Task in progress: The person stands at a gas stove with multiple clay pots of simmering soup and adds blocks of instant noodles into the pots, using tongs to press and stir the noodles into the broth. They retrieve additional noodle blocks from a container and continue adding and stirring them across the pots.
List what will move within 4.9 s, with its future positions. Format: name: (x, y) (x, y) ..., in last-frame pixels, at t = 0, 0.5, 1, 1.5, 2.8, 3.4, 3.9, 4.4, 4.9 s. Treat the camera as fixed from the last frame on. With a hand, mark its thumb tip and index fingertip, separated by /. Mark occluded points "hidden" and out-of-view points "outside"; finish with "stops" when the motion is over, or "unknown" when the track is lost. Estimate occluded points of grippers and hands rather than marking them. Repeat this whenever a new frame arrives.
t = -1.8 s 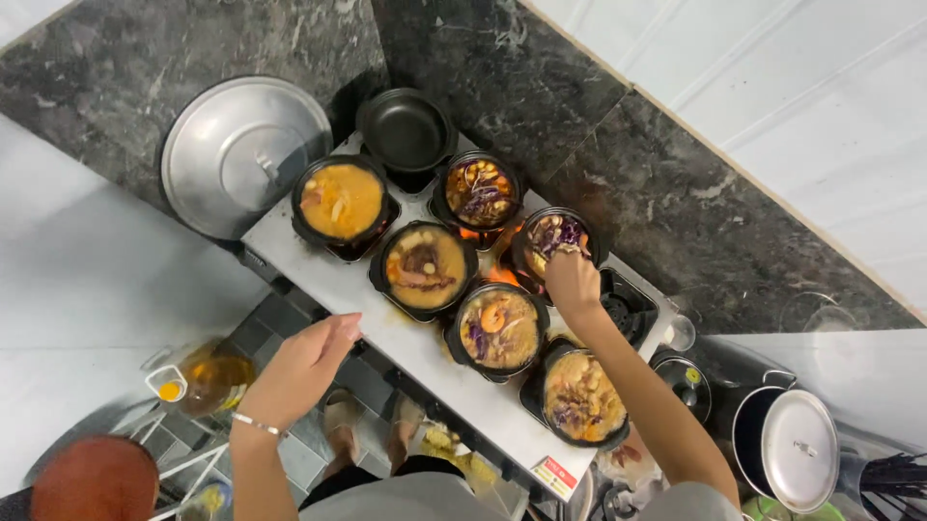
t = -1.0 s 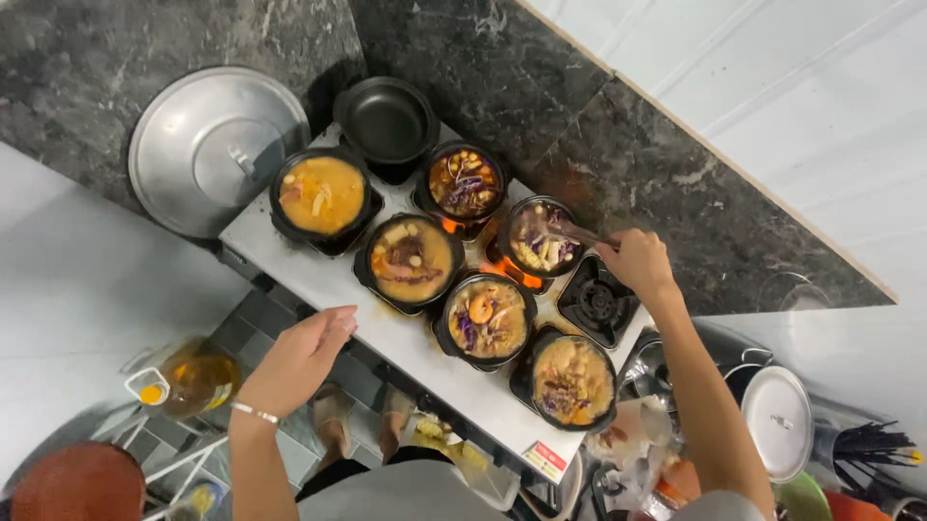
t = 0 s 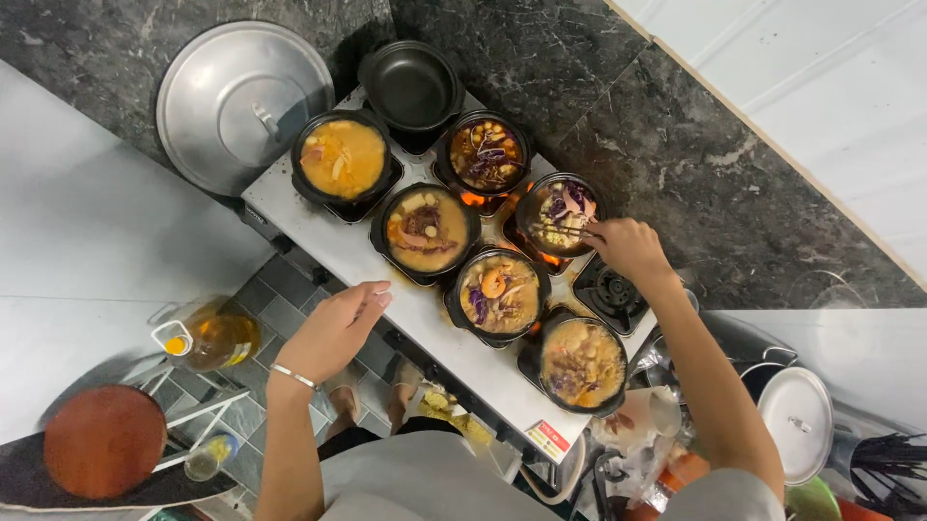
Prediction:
metal tongs: (577, 233) (598, 224) (574, 232) (597, 220) (610, 219) (606, 225) (586, 201) (616, 208) (609, 201)
left hand: (385, 299)/(386, 288) (392, 296)/(393, 287) (383, 291)/(382, 279) (377, 288)/(378, 275) (401, 281)/(394, 275) (401, 282)/(397, 274) (391, 286)/(389, 276) (388, 283)/(385, 272) (379, 284)/(376, 273)
right hand: (587, 239)/(592, 229) (610, 237)/(619, 224) (582, 241)/(576, 227) (619, 230)/(619, 225) (621, 225)/(626, 250) (617, 238)/(625, 239) (584, 204)/(599, 200) (628, 215)/(647, 218) (618, 206)/(635, 207)

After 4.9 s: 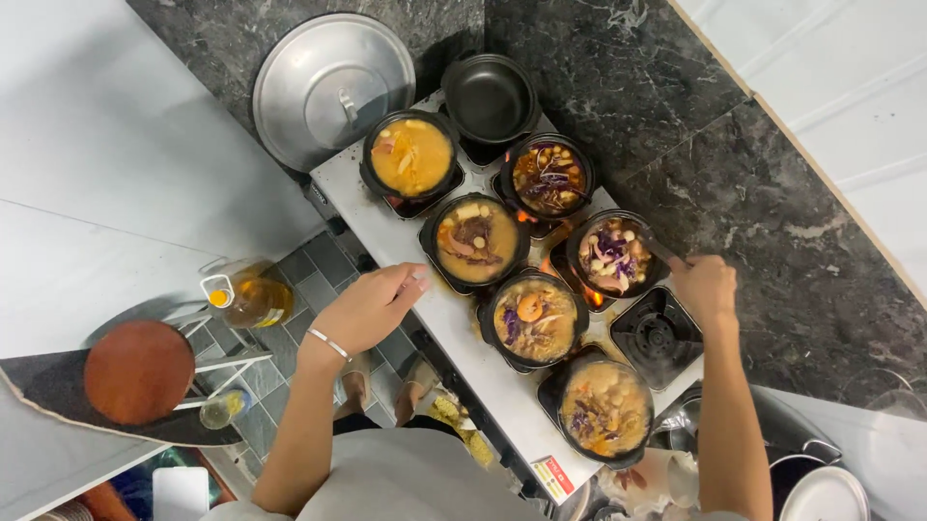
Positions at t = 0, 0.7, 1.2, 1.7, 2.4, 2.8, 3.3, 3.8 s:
metal tongs: (663, 252) (666, 316) (623, 377) (558, 389) (564, 408) (560, 433) (414, 251) (435, 208)
round instant noodle block: hidden hidden hidden hidden hidden (425, 378) (345, 190) (363, 115)
left hand: (422, 282)/(420, 270) (422, 320)/(400, 331) (450, 396)/(444, 409) (499, 405)/(496, 400) (482, 435)/(487, 426) (409, 372)/(411, 353) (346, 202)/(347, 180) (365, 140)/(379, 120)
right hand: (672, 259)/(689, 264) (669, 338)/(684, 338) (609, 428)/(601, 432) (554, 433)/(567, 423) (568, 455)/(582, 436) (565, 475)/(578, 434) (445, 304)/(454, 258) (448, 243)/(474, 214)

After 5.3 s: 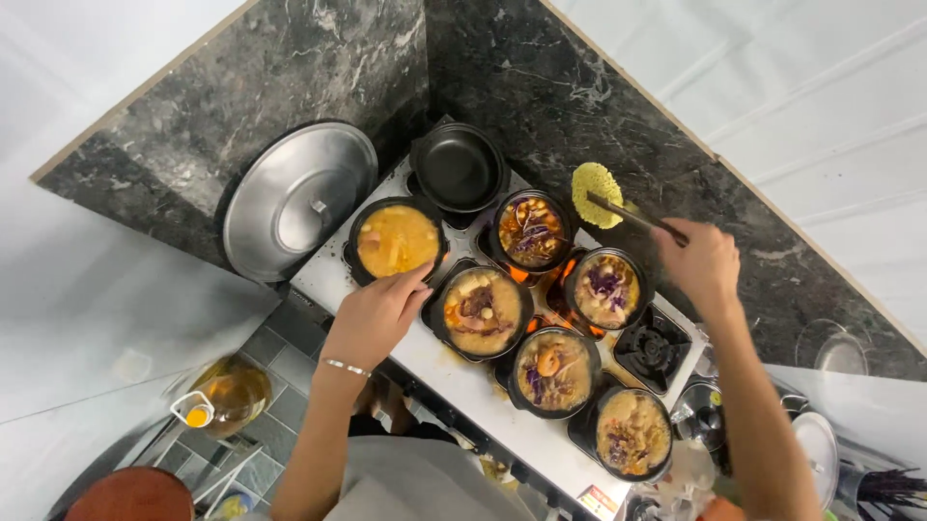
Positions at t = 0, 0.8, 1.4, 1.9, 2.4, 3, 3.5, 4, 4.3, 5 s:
metal tongs: (637, 219) (582, 215) (596, 221) (761, 325) (675, 479) outside (641, 484) (649, 488) stops
round instant noodle block: (597, 195) (562, 210) (564, 220) (576, 231) stops
left hand: (426, 294)/(426, 265) (430, 300)/(430, 266) (431, 309)/(431, 285) (443, 344)/(468, 346) (462, 412)/(475, 427) (483, 461)/(470, 479) (525, 442)/(525, 452) (520, 444)/(513, 454) (517, 444)/(503, 447) (515, 440)/(503, 443)
right hand: (658, 227)/(666, 220) (593, 220)/(604, 222) (618, 220)/(628, 228) (818, 394)/(800, 397) outside outside outside/(620, 514) outside/(622, 510) outside/(619, 514) outside/(620, 518)

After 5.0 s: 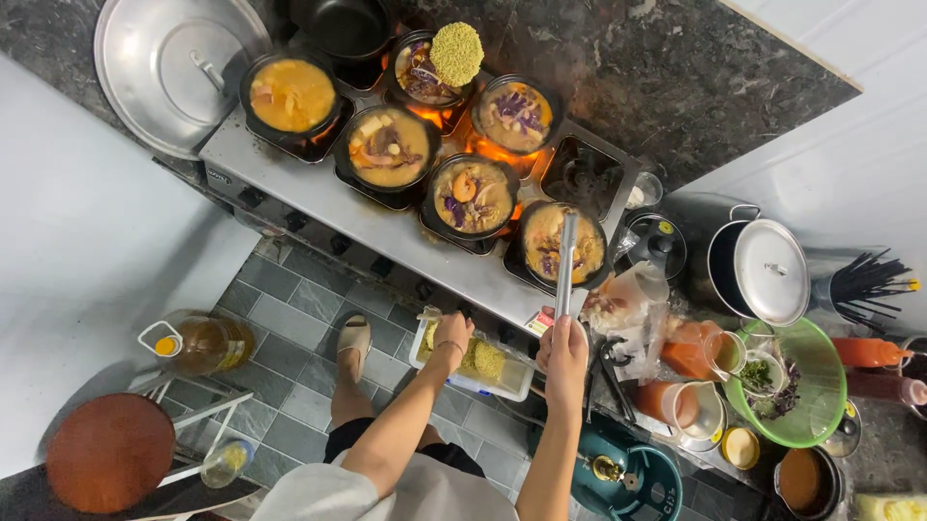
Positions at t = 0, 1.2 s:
metal tongs: (565, 275) (535, 150)
left hand: (472, 318)/(462, 325) (453, 309)/(436, 326)
right hand: (567, 317)/(544, 313) (541, 165)/(557, 150)

